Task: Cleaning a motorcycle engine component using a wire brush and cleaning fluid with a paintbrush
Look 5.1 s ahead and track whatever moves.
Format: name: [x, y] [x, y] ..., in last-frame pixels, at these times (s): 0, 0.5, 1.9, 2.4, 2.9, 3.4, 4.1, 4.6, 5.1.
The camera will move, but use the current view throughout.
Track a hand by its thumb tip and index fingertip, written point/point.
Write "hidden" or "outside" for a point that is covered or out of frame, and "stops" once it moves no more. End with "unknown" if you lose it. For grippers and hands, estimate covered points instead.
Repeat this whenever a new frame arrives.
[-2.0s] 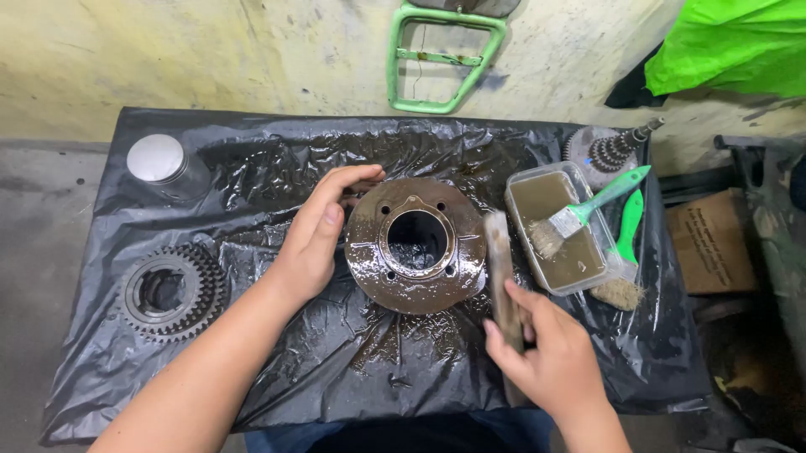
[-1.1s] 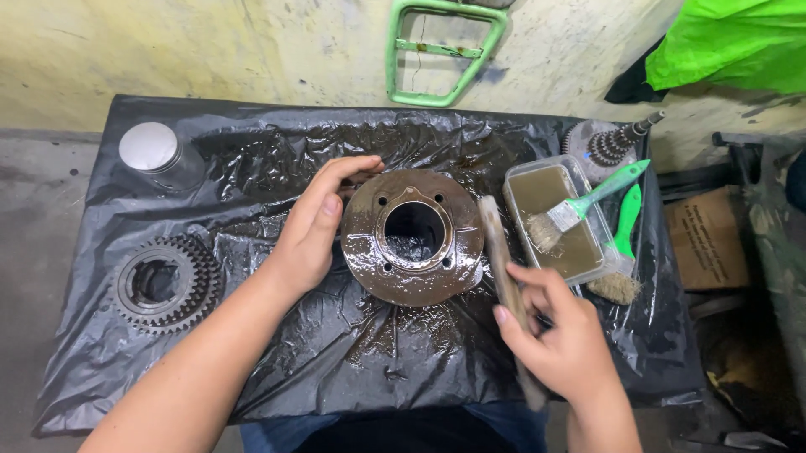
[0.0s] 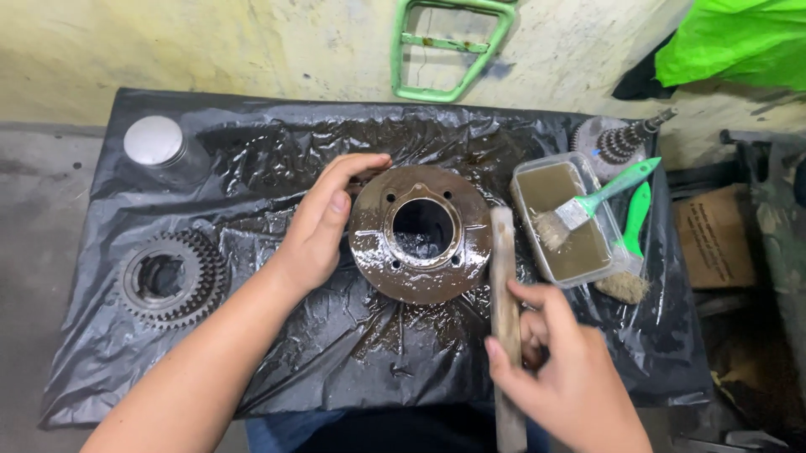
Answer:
wooden-handled wire brush: [506, 330] [531, 330] [521, 332] [522, 319] [509, 269] [525, 329] [527, 329] [546, 254] [521, 265]
right hand: [492, 348]/[508, 292] [527, 351]/[526, 298] [512, 350]/[519, 301] [519, 335]/[520, 285] [504, 277]/[507, 239] [522, 344]/[526, 294] [522, 345]/[524, 296] [546, 256]/[539, 218] [514, 277]/[516, 235]

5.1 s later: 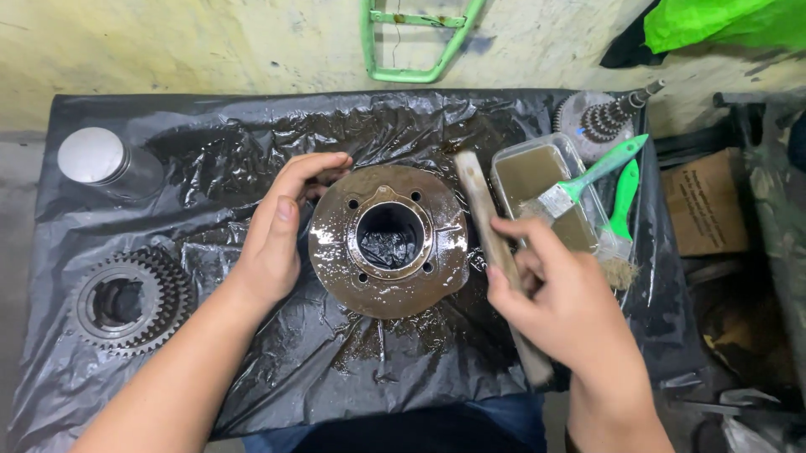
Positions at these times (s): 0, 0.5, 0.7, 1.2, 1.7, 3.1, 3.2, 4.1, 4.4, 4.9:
wooden-handled wire brush: [501, 266] [515, 288] [516, 237] [464, 222] [436, 206] [467, 174] [440, 179] [482, 176] [439, 174] [434, 178]
left hand: [285, 201]/[343, 161] [279, 201]/[340, 161] [279, 200]/[340, 161] [272, 196]/[337, 156] [251, 187]/[328, 152] [256, 183]/[331, 153] [258, 183]/[332, 153] [261, 184]/[334, 155] [258, 186]/[334, 156] [266, 198]/[331, 156]
right hand: [495, 278]/[495, 234] [509, 300]/[505, 256] [517, 264]/[511, 209] [488, 246]/[462, 197] [444, 229]/[426, 183] [475, 194]/[453, 152] [450, 199]/[430, 157] [498, 197]/[476, 156] [451, 194]/[431, 152] [446, 198]/[428, 155]

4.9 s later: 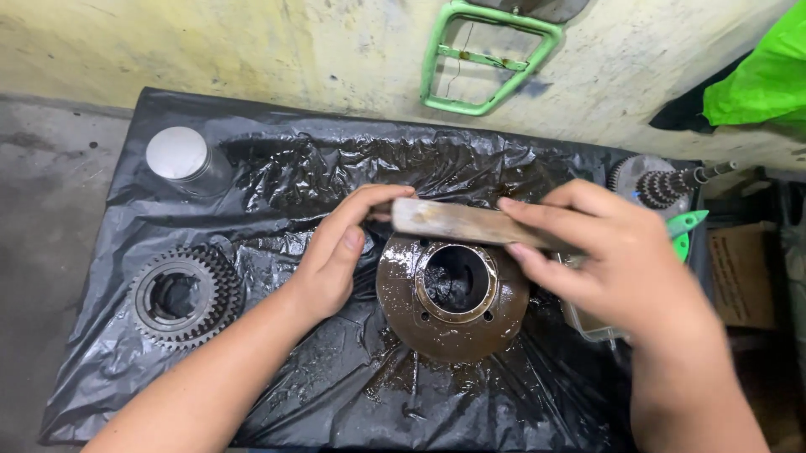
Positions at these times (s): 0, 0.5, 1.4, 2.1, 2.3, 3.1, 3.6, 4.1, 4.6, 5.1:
wooden-handled wire brush: [506, 229] [494, 234] [520, 232] [499, 235] [544, 203] [548, 237] [541, 251] [550, 237] [542, 207] [519, 234]
left hand: [355, 232]/[407, 192] [349, 220]/[408, 191] [356, 217]/[408, 189] [350, 215]/[405, 188] [348, 208]/[403, 185] stops
right hand: [515, 251]/[504, 206] [506, 257]/[495, 212] [531, 256]/[516, 211] [511, 260]/[499, 213] [554, 222]/[556, 181] [560, 260]/[540, 219] [558, 272]/[540, 232] [562, 258]/[548, 219] [551, 227]/[546, 190] [535, 256]/[522, 215]

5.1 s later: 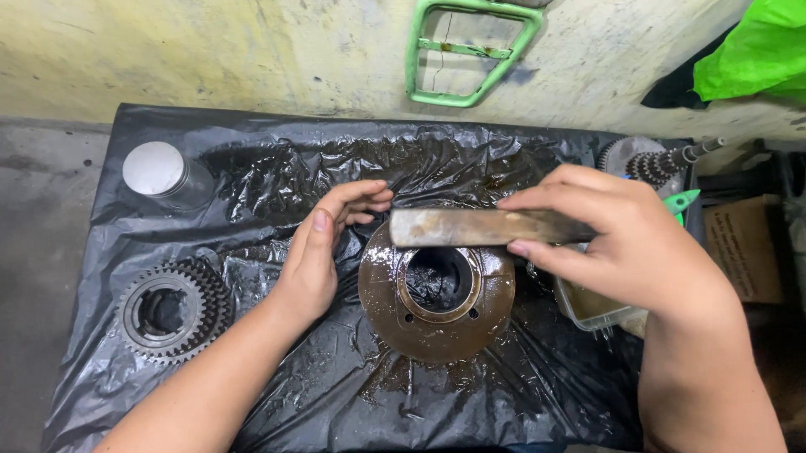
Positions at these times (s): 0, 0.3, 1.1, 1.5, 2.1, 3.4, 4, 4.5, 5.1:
wooden-handled wire brush: [500, 228] [518, 203] [593, 215] [600, 199] [617, 205] [491, 234] [481, 228] [476, 220] [476, 222]
right hand: [517, 249]/[502, 208] [530, 224]/[523, 186] [598, 239]/[589, 197] [604, 216]/[601, 178] [626, 228]/[619, 178] [514, 259]/[491, 215] [509, 245]/[478, 218] [503, 239]/[475, 221] [497, 239]/[476, 222]

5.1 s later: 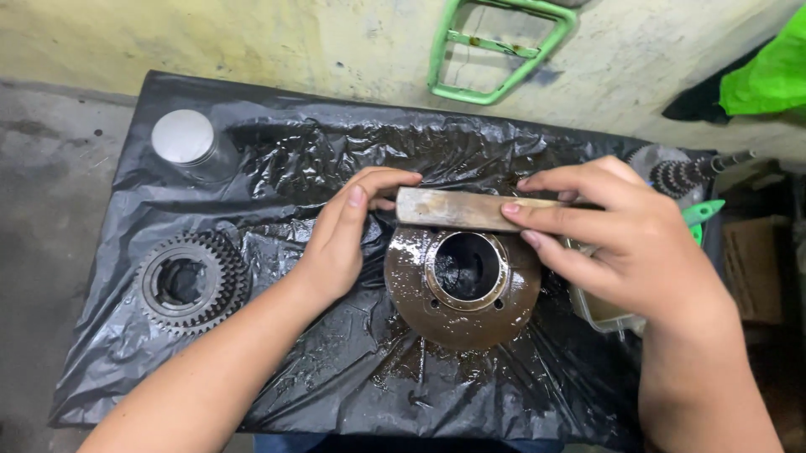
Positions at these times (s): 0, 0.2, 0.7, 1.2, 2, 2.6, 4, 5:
wooden-handled wire brush: [509, 214] [563, 207] [543, 213] [511, 212] [565, 207] [559, 210] [534, 216] [505, 212]
right hand: [529, 232]/[509, 213] [595, 215]/[566, 201] [583, 237]/[540, 208] [533, 244]/[511, 212] [592, 222]/[570, 203] [588, 232]/[558, 206] [545, 276]/[530, 214] [525, 277]/[504, 209]

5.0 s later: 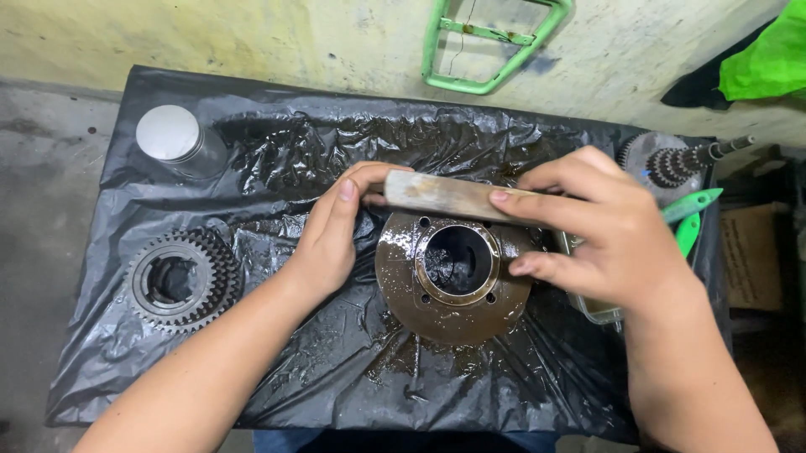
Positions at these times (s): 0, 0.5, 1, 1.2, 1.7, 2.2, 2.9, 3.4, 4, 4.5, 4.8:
wooden-handled wire brush: [496, 204] [509, 208] [551, 194] [596, 152] [575, 175] [549, 207] [465, 136] [344, 115] [359, 139] [367, 138] [370, 138]
teal-green paintbrush with metal ferrule: [670, 213] [670, 213] [670, 213] [670, 213] [670, 213] [670, 213] [670, 213] [671, 239] [656, 221] [721, 217] [707, 225]
left hand: [348, 184]/[403, 178] [351, 183]/[409, 178] [349, 186]/[405, 173] [341, 177]/[388, 153] [454, 290]/[461, 256] [510, 353]/[505, 361] [394, 271]/[417, 229] [331, 197]/[349, 186] [337, 203]/[362, 198] [345, 201]/[363, 188] [345, 202]/[362, 190]
right hand: [517, 271]/[496, 201] [537, 220]/[509, 205] [586, 222]/[550, 185] [621, 199]/[618, 135] [607, 207]/[572, 150] [590, 235]/[546, 176] [770, 179]/[743, 170] [687, 184]/[695, 231] [648, 191]/[659, 195] [678, 192]/[683, 182] [650, 200]/[652, 201]

